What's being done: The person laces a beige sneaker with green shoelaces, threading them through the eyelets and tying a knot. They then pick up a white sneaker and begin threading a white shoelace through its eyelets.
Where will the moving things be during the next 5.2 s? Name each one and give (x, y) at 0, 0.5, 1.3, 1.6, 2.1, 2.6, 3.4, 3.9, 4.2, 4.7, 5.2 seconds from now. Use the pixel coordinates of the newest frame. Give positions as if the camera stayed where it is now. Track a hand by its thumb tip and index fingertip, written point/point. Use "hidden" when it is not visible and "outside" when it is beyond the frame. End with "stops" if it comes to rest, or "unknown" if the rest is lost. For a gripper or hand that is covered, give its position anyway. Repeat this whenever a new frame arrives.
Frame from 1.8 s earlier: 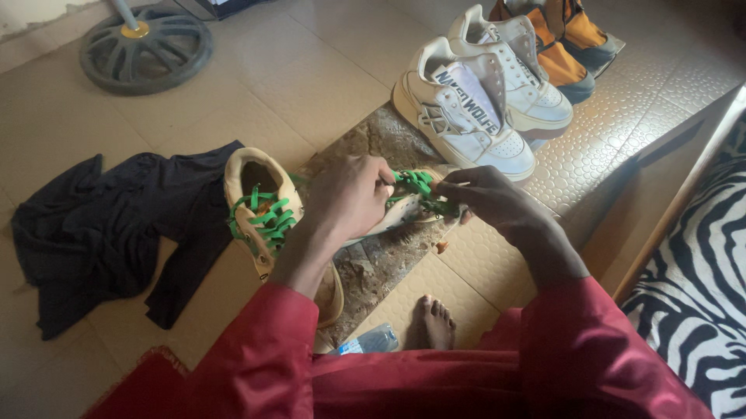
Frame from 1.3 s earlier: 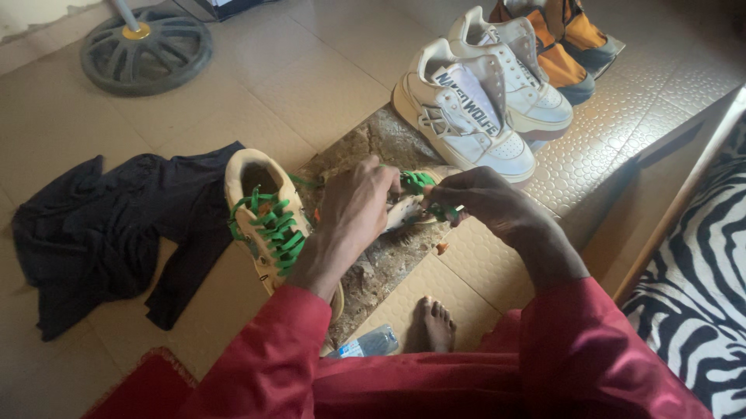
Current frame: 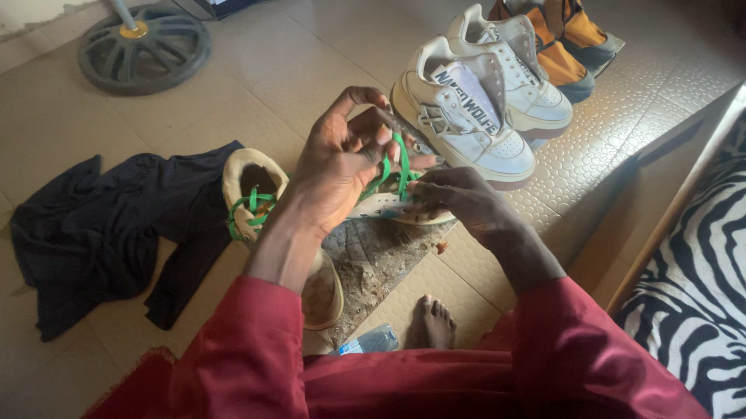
green shoelace: (400, 169) (391, 172) (383, 160) (376, 149) (389, 146) (405, 173) (395, 170) (381, 161) (386, 163) (393, 169) (407, 170)
left hand: (389, 157)/(387, 107) (352, 151)/(360, 140) (358, 94)/(361, 83) (351, 91)/(352, 79) (377, 100)/(377, 79) (356, 184)/(358, 167) (373, 162)/(372, 150) (361, 115)/(345, 56) (373, 161)/(375, 138) (314, 150)/(330, 142) (377, 179)/(401, 155)
right hand: (420, 189)/(410, 190) (410, 188)/(408, 197) (405, 173)/(399, 160) (390, 171)/(381, 162) (380, 162)/(368, 156) (422, 112)/(410, 102) (394, 125)/(372, 102) (365, 149)/(349, 142) (378, 135)/(357, 119) (429, 90)/(413, 92) (469, 68)/(456, 66)

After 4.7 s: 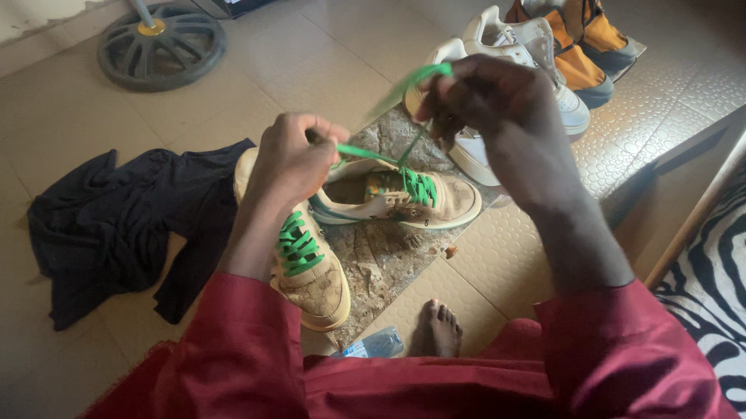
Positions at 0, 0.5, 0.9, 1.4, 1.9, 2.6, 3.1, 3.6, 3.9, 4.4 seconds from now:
beige sneaker with green laces: (396, 196) (406, 197) (409, 196) (409, 196) (411, 197) (404, 195) (402, 197) stops
green shoelace: (406, 169) (421, 171) (431, 158) (429, 169) (428, 177) (416, 183) (410, 182) (405, 182) stops
left hand: (327, 148)/(342, 140) (389, 179)/(414, 155) (392, 178)/(403, 168) (409, 177)/(406, 160) (404, 190)/(401, 181) (378, 165)/(373, 150) (388, 152)/(363, 146) (379, 176)/(360, 149) (384, 176)/(365, 150) (391, 173)/(369, 136)
right hand: (445, 89)/(429, 91) (489, 68)/(476, 65) (551, 39)/(557, 46) (571, 25)/(556, 41) (649, 32)/(625, 51) (439, 126)/(441, 125) (412, 160)/(413, 155) (411, 164)/(411, 158) (410, 167)/(412, 160) (402, 178)/(399, 167)

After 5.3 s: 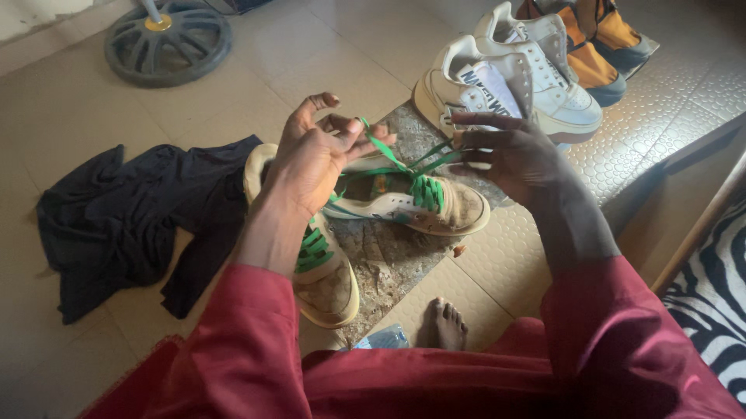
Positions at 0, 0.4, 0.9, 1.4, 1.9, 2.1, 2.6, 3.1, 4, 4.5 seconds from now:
green shoelace: (415, 175) (418, 181) (418, 184) (412, 176) (402, 158) (401, 157) (401, 166) (415, 183) (408, 175) (411, 165)
left hand: (352, 132)/(340, 103) (351, 175)/(373, 161) (391, 185)/(377, 186) (402, 144)/(400, 146) (375, 94)/(376, 107) (356, 83)/(363, 100) (334, 95)/(331, 97) (357, 176)/(355, 176) (363, 190)/(351, 171) (380, 167)/(373, 159)
right hand: (480, 134)/(456, 117) (454, 150)/(449, 126) (436, 150)/(438, 123) (434, 155)/(428, 134) (421, 167)/(425, 142) (417, 167)/(422, 144) (431, 162)/(429, 143) (429, 193)/(430, 180) (426, 203)/(424, 185) (418, 215)/(414, 168)

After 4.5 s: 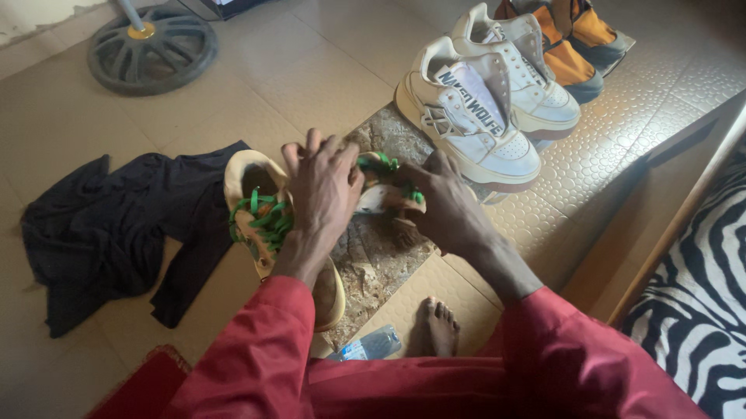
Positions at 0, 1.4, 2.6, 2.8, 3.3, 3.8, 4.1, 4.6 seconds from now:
beige sneaker with green laces: (378, 193) (399, 200) (396, 197) (396, 196) stops
green shoelace: (389, 168) (405, 190) (373, 189) (375, 185) (371, 180) (388, 166) (409, 164) (412, 165)
left hand: (360, 171)/(353, 162) (388, 185)/(385, 158) (385, 166)/(381, 153) (380, 166)/(373, 154) (378, 167)/(374, 153) (398, 134)/(388, 119) (411, 124)/(401, 104) (387, 144)/(389, 139)
right hand: (399, 216)/(392, 170) (386, 173)/(373, 155) (410, 178)/(406, 170) (409, 181)/(406, 173) (408, 180)/(405, 176) (419, 162)/(406, 166) (432, 178)/(414, 177) (541, 154)/(520, 139)

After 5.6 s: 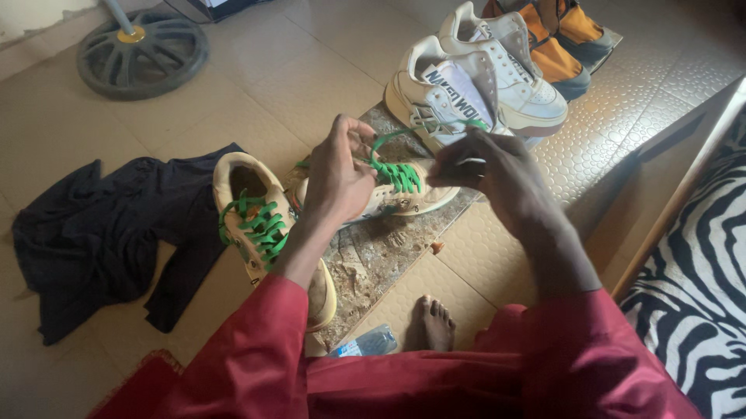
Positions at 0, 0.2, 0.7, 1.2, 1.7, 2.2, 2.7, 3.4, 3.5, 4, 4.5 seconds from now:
green shoelace: (397, 169) (400, 166) (388, 163) (386, 158) (398, 164) (413, 174) (395, 175) (397, 173) (398, 172) (394, 171) (404, 173)
left hand: (368, 164)/(367, 133) (390, 162)/(370, 138) (362, 157)/(365, 136) (366, 152)/(368, 130) (384, 130)/(384, 116) (407, 156)/(417, 136) (364, 166)/(360, 139) (372, 180)/(371, 171) (372, 181)/(372, 171) (387, 182)/(364, 155) (348, 170)/(340, 150)
right hand: (473, 127)/(443, 157) (436, 150)/(417, 139) (400, 173)/(399, 167) (389, 179)/(394, 176) (452, 155)/(437, 145) (450, 170)/(442, 187) (416, 198)/(405, 191) (414, 196)/(404, 191) (410, 198)/(401, 190) (403, 199)/(398, 194) (484, 124)/(467, 127)

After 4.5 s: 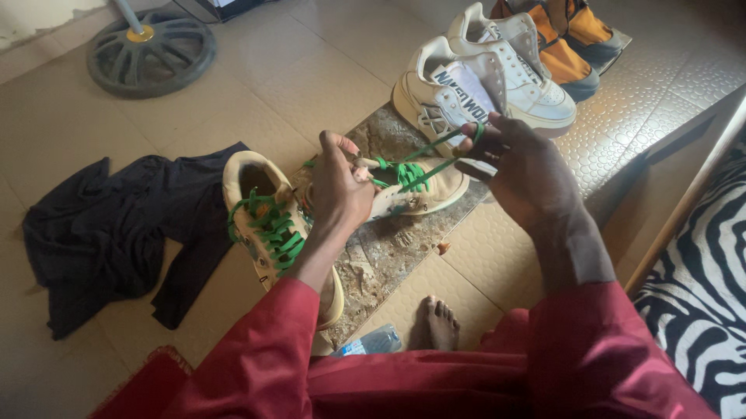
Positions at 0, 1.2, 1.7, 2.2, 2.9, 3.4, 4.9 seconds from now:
beige sneaker with green laces: (389, 193) (373, 200) (383, 202) (385, 198) (390, 198) (394, 197) (376, 201)
green shoelace: (413, 172) (386, 160) (396, 179) (411, 182) (407, 183) (406, 184) (391, 166)
left hand: (356, 168)/(348, 148) (347, 108)/(330, 63) (381, 172)/(381, 168) (371, 185)/(381, 161) (390, 183)/(382, 170) (389, 193)/(382, 162) (368, 114)/(369, 132)
right hand: (495, 124)/(477, 126) (403, 181)/(402, 186) (416, 160)/(413, 181) (418, 159)/(411, 146) (407, 164)/(396, 158) (408, 173)/(399, 160) (405, 184)/(399, 187)

